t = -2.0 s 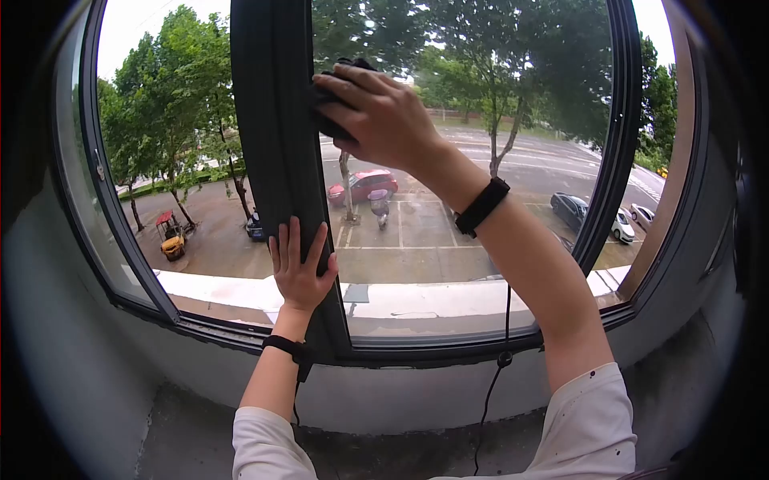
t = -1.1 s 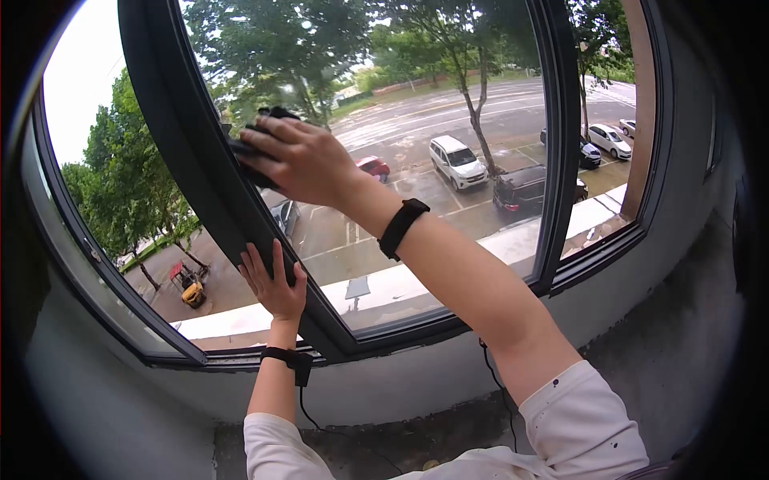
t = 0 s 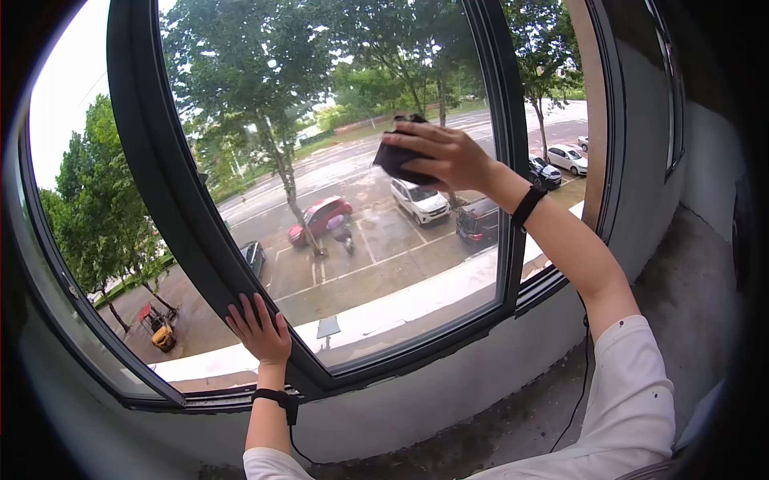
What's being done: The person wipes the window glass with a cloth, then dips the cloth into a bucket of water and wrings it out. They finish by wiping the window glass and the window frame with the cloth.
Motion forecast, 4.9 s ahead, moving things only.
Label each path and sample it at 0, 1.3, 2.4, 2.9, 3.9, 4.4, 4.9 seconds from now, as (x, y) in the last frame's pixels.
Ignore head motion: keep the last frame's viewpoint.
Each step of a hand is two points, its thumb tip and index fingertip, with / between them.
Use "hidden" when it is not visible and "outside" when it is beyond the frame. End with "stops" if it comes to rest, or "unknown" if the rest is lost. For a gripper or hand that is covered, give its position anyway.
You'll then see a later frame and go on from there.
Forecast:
dark gray cleaning cloth: (406, 151) (272, 229) (426, 254) (323, 315) (486, 185) (421, 272) (359, 235)
right hand: (412, 174)/(402, 167) (271, 245)/(258, 235) (417, 260)/(412, 250) (323, 329)/(318, 325) (478, 183)/(485, 165) (420, 282)/(422, 283) (358, 250)/(339, 236)

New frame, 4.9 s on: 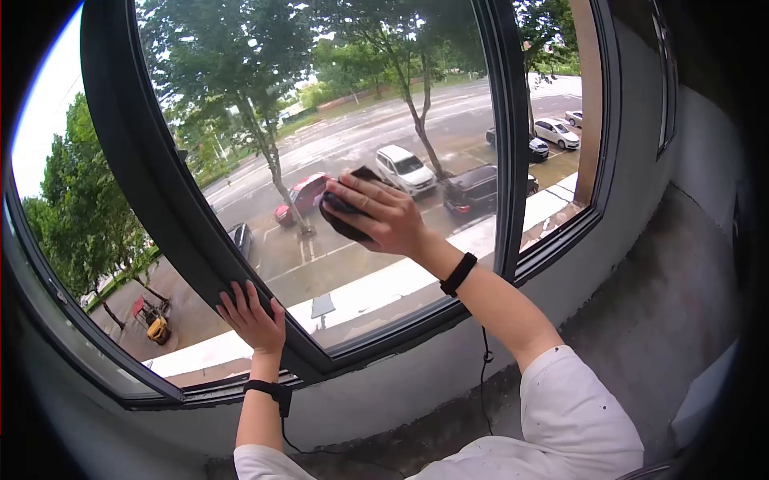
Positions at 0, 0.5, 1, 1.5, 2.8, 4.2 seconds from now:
dark gray cleaning cloth: (353, 205) (405, 43) (422, 164) (269, 112) (393, 245) (409, 294)
right hand: (353, 222)/(333, 208) (390, 59)/(392, 29) (421, 183)/(422, 177) (258, 136)/(244, 115) (387, 255)/(383, 249) (402, 301)/(398, 295)

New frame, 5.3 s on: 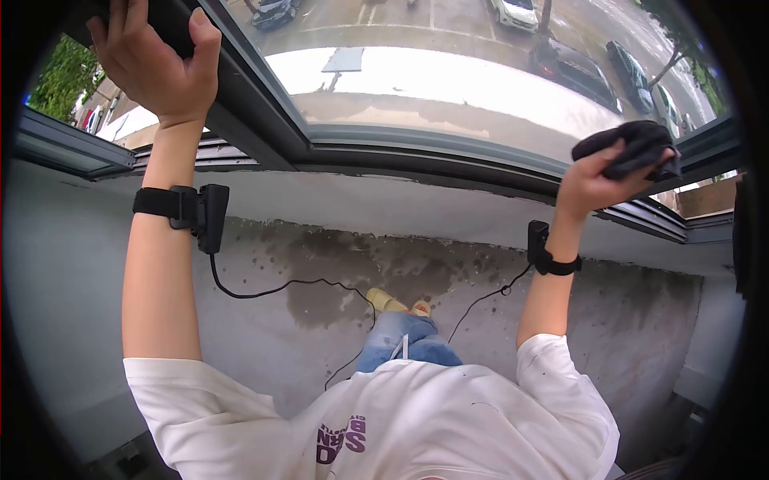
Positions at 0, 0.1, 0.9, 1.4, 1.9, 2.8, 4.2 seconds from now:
dark gray cleaning cloth: (627, 149) (675, 147) (671, 151) (511, 156) hidden (612, 61) hidden
left hand: (202, 9)/outside (204, 9)/outside (194, 9)/outside (187, 17)/outside (182, 25)/outside (190, 26)/outside (190, 25)/outside
right hand: (618, 137)/(665, 148) (677, 127)/(706, 144) (653, 141)/(674, 132) (506, 172)/(505, 159) unknown

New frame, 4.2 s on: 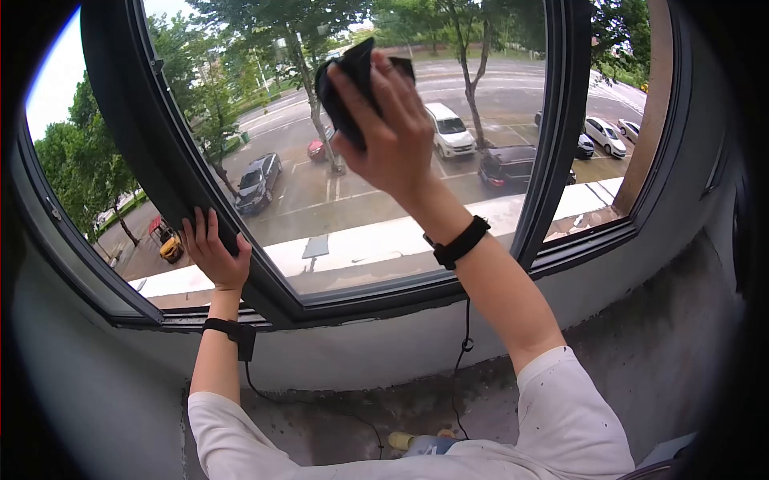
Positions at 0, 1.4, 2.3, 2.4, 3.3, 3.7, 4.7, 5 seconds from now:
dark gray cleaning cloth: (358, 92) (457, 246) (504, 201) (520, 144) outside (387, 125) outside outside
left hand: (233, 234)/(210, 210) (236, 234)/(208, 210) (239, 232)/(214, 210) (241, 231)/(216, 210) (246, 240)/(229, 217) stops
right hand: (343, 124)/(330, 72) (444, 251)/(448, 245) (506, 204)/(507, 183) (522, 145)/(524, 127) outside (390, 146)/(388, 139) (342, 5)/outside unknown

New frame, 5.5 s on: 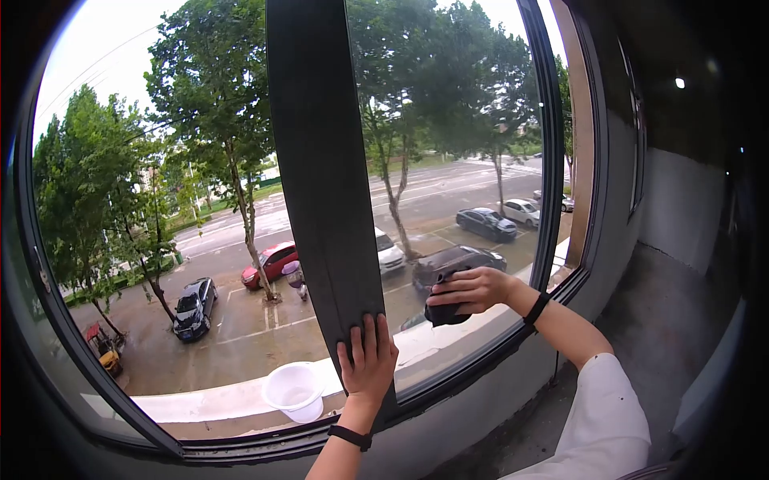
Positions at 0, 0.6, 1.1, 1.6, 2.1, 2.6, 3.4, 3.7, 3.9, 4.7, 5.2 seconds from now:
dark gray cleaning cloth: (448, 298) (406, 276) (492, 171) (421, 292) (506, 111) (492, 213) (491, 241) (529, 110) (477, 91) (498, 62) (487, 178)
left hand: (382, 341)/(378, 316) (390, 351)/(373, 322) (386, 345)/(372, 320) (383, 343)/(368, 320) (380, 346)/(367, 321) (374, 349)/(360, 326) stops
right hand: (451, 309)/(432, 303) (399, 294)/(403, 289) (479, 181)/(482, 159) (423, 309)/(414, 300) (502, 93)/(507, 97) (489, 230)/(485, 230) (482, 257)/(479, 265) (525, 105)/(527, 89) (467, 85)/(477, 69) (491, 51)/(499, 39) (481, 194)/(480, 183)

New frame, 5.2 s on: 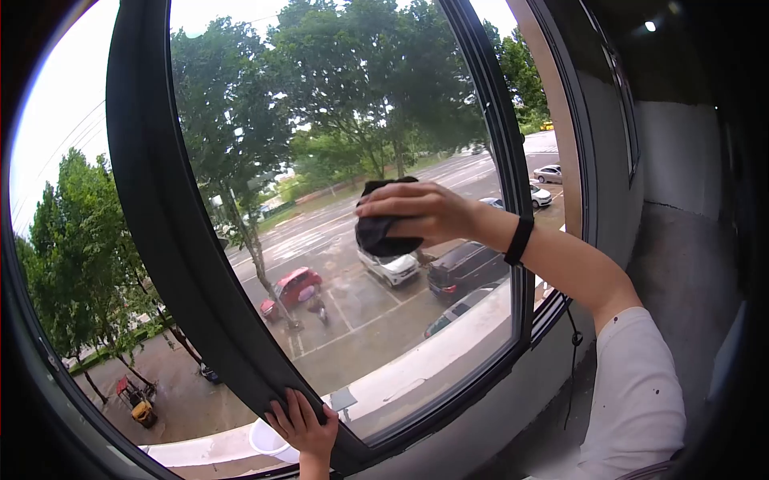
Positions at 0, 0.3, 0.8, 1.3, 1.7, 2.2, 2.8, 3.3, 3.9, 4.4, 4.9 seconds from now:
dark gray cleaning cloth: (388, 218) (378, 28) (410, 181) (386, 180) (487, 232) (352, 371) (438, 118) (426, 302) (285, 261) (485, 186) (404, 372)
right hand: (386, 239)/(376, 229) (355, 27)/(362, 10) (410, 202)/(395, 182) (378, 204)/(371, 172) (479, 243)/(473, 224) (360, 381)/(350, 377) (418, 112)/(428, 84) (432, 313)/(413, 312) (288, 283)/(264, 267) (475, 188)/(477, 163) (408, 380)/(402, 379)

